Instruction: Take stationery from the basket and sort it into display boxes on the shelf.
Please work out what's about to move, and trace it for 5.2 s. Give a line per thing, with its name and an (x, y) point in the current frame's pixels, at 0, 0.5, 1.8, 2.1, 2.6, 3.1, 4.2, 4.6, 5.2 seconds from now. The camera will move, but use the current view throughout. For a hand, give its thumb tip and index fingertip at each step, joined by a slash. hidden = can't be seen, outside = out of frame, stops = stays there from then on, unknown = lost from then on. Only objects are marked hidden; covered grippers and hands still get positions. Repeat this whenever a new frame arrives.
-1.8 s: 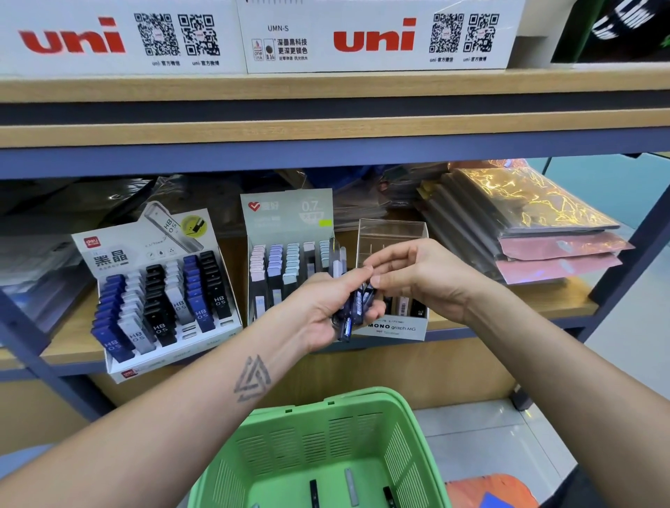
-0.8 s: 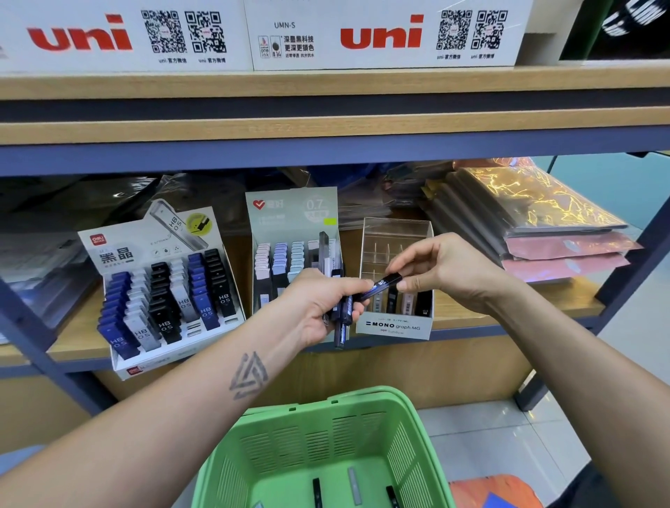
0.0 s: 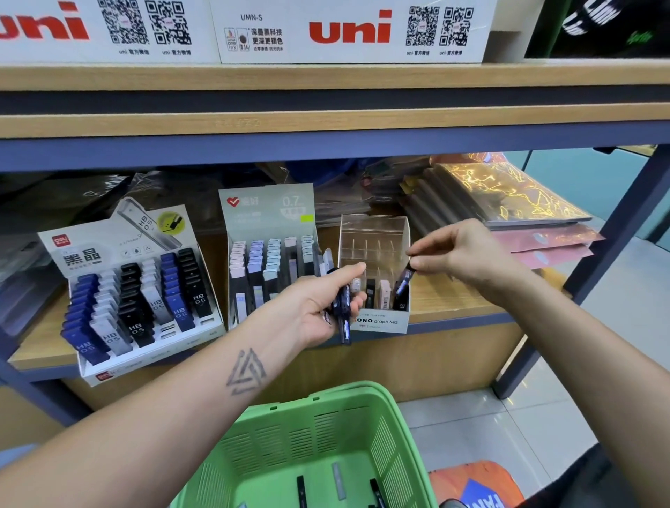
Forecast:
bunch of pencil lead cases: (339, 301) (345, 300) (347, 290) (341, 286) (332, 292) (334, 273) (335, 284) (307, 248) (312, 236)
black lead case with blue label: (404, 280) (406, 292) (401, 263) hidden hidden hidden hidden hidden hidden
black lead case with blue label: hidden hidden hidden (354, 287) (368, 267) (377, 260) (401, 268) hidden hidden
black lead case with blue label: hidden hidden hidden hidden hidden hidden hidden (324, 287) (373, 241)
left hand: (371, 271)/(362, 285) (378, 280)/(370, 292) (379, 264)/(371, 281) (372, 256)/(372, 280) (363, 265)/(367, 280) (369, 286)/(361, 282) (363, 272)/(361, 272) (333, 247)/(342, 255) (338, 245)/(342, 256)
right hand: (412, 269)/(410, 257) (407, 280)/(404, 274) (405, 245)/(399, 242) (364, 274)/(354, 272) (385, 266)/(376, 253) (393, 249)/(389, 237) (400, 247)/(394, 245) (333, 297)/(328, 261) (375, 250)/(367, 224)

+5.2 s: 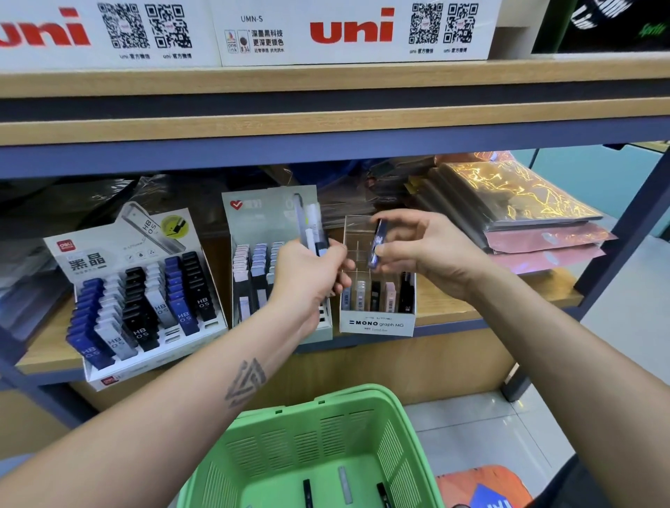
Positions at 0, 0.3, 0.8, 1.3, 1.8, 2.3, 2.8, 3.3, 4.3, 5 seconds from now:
bunch of pencil lead cases: (315, 239) (340, 257) (354, 286) (355, 274) (336, 273) (337, 263) (343, 267) (348, 267) (330, 259) (342, 254)
black lead case with blue label: (377, 243) (385, 250) (408, 265) hidden hidden hidden hidden hidden hidden hidden
black lead case with blue label: hidden hidden (364, 294) (373, 286) (367, 279) (372, 274) (409, 262) (408, 266) hidden hidden
black lead case with blue label: hidden hidden hidden hidden hidden hidden (356, 275) (361, 275) (369, 265) (402, 225)
translucent HB 0.5 lead case: hidden hidden hidden (353, 251) (336, 258) (337, 251) (343, 254) (350, 254) (335, 254) (345, 246)
left hand: (341, 248)/(345, 259) (371, 268)/(368, 271) (372, 280)/(376, 284) (378, 277)/(395, 282) (366, 280)/(372, 282) (367, 277)/(368, 274) (373, 282)/(368, 280) (375, 286)/(378, 281) (363, 294)/(356, 278) (371, 258)/(372, 258)
right hand: (380, 253)/(371, 226) (395, 239)/(391, 225) (412, 253)/(408, 249) (401, 245)/(398, 248) (378, 263)/(372, 257) (384, 255)/(378, 245) (413, 247)/(408, 242) (413, 244)/(412, 248) (386, 256)/(376, 243) (412, 206)/(411, 196)

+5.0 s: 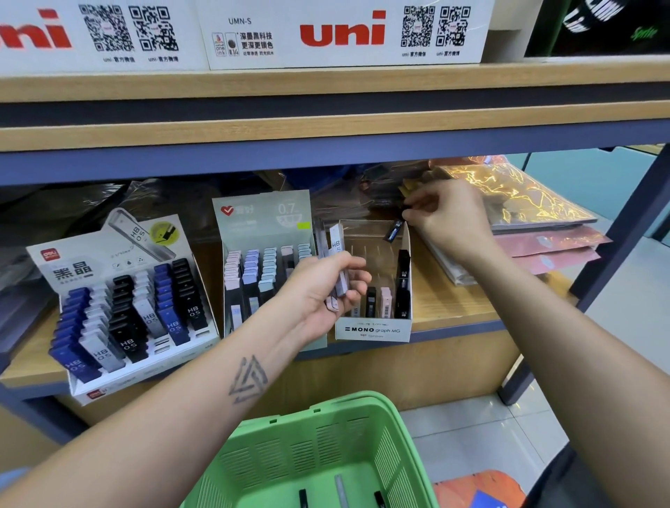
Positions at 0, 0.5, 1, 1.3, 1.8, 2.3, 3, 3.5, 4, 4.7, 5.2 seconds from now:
bunch of pencil lead cases: (335, 260) (356, 250) (349, 262) (336, 269) (279, 243) (205, 266) (176, 284) (191, 276) (193, 268) (137, 273) (61, 291)
translucent HB 0.5 lead case: (338, 251) (361, 250) (359, 257) (359, 260) (323, 248) (286, 265) (249, 280) (287, 264) (295, 261) (237, 276) (144, 310)
long smoky grey lead case: hidden (345, 250) (336, 261) (331, 261) (277, 232) (231, 245) (169, 263) (188, 262) (185, 260) (132, 261) (52, 284)
small white lead case: hidden hidden (346, 274) (341, 277) (280, 262) (211, 265) (182, 286) (199, 277) (201, 271) (147, 272) (73, 298)
left hand: (365, 264)/(366, 264) (371, 252)/(371, 255) (365, 263)/(370, 262) (363, 267)/(368, 265) (298, 254)/(304, 261) (223, 255)/(228, 252) (195, 277)/(201, 279) (208, 269)/(216, 269) (209, 261)/(221, 263) (160, 261)/(168, 265) (82, 283)/(91, 287)
right hand: (406, 210)/(405, 200) (405, 220)/(399, 217) (404, 219)/(399, 219) (355, 235)/(355, 238) (338, 223)/(339, 216) (294, 231)/(292, 225) (251, 244)/(246, 241) (283, 230)/(278, 227) (296, 229)/(292, 226) (237, 240)/(234, 236) (143, 287)/(136, 280)

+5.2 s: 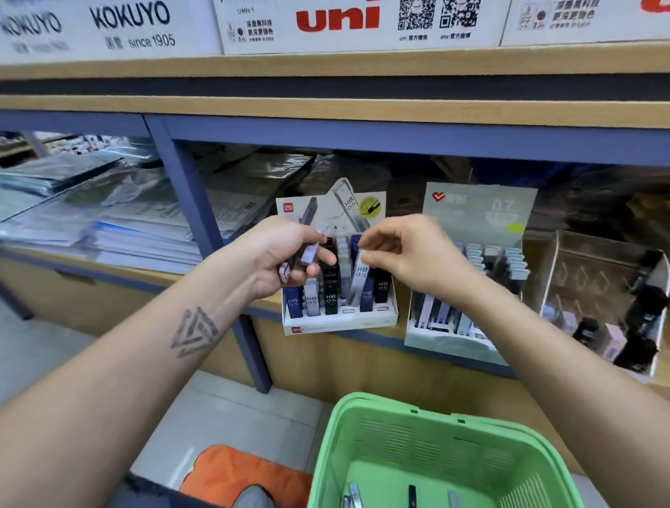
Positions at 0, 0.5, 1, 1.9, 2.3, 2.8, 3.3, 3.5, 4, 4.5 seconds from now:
translucent HB 0.5 lead case: (359, 277) (344, 281) (344, 284) hidden hidden hidden hidden hidden hidden hidden
long smoky grey lead case: (299, 236) (296, 240) (298, 244) (337, 259) (345, 252) (370, 248) (488, 218) (466, 252) (500, 248) (571, 234)
small white lead case: (310, 251) (307, 256) (308, 259) (363, 260) (394, 251) (418, 286) (427, 264) (433, 243) hidden hidden
left hand: (318, 241)/(324, 245) (313, 245)/(318, 252) (316, 247)/(320, 251) (359, 261)/(371, 266) (375, 267)/(379, 267) (392, 286)/(397, 280) (405, 260)/(415, 243) (413, 238)/(412, 218) (460, 225)/(462, 232) (474, 236)/(482, 234)
right hand: (363, 256)/(358, 248) (343, 276)/(338, 270) (344, 272)/(340, 273) (378, 252)/(377, 244) (413, 250)/(411, 240) (400, 236)/(402, 226) (486, 183)/(476, 182) (450, 235)/(436, 228) (506, 249)/(497, 240) (610, 209)/(602, 205)

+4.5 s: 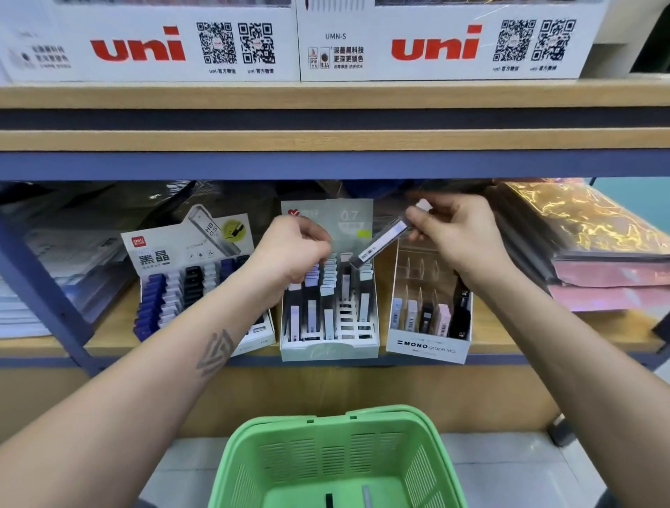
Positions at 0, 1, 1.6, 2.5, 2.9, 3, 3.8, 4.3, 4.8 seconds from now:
long smoky grey lead case: (387, 236) (347, 282) stops
small white lead case: hidden hidden hidden (407, 271) (430, 280) (433, 284) (428, 292) (432, 264) (418, 274)
left hand: (320, 247)/(327, 243) (329, 266)/(333, 270) (335, 212)/(332, 214) (389, 284)/(388, 277) (411, 279)/(412, 271) (415, 279)/(415, 271) (411, 289)/(416, 275) (394, 280)/(409, 275) (390, 323)/(399, 298)
right hand: (413, 211)/(408, 209) (344, 261)/(349, 257) (343, 240)/(334, 229) (433, 277)/(428, 263) (456, 299)/(452, 287) (457, 308)/(452, 292) (438, 300)/(435, 287) (438, 252)/(433, 239) (424, 260)/(421, 255)

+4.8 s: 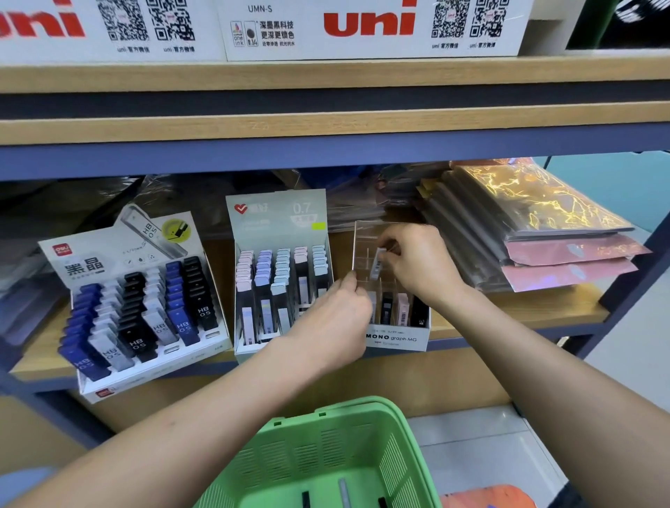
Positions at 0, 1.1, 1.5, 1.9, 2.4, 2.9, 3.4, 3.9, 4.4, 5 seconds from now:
left hand: (348, 317)/(357, 291) (308, 379)/(318, 375) (272, 473)/(283, 473) outside outside outside outside outside outside outside
right hand: (381, 250)/(377, 244) (351, 346)/(334, 347) (336, 464)/(320, 460) outside outside outside outside/(348, 495) outside/(351, 506) outside outside

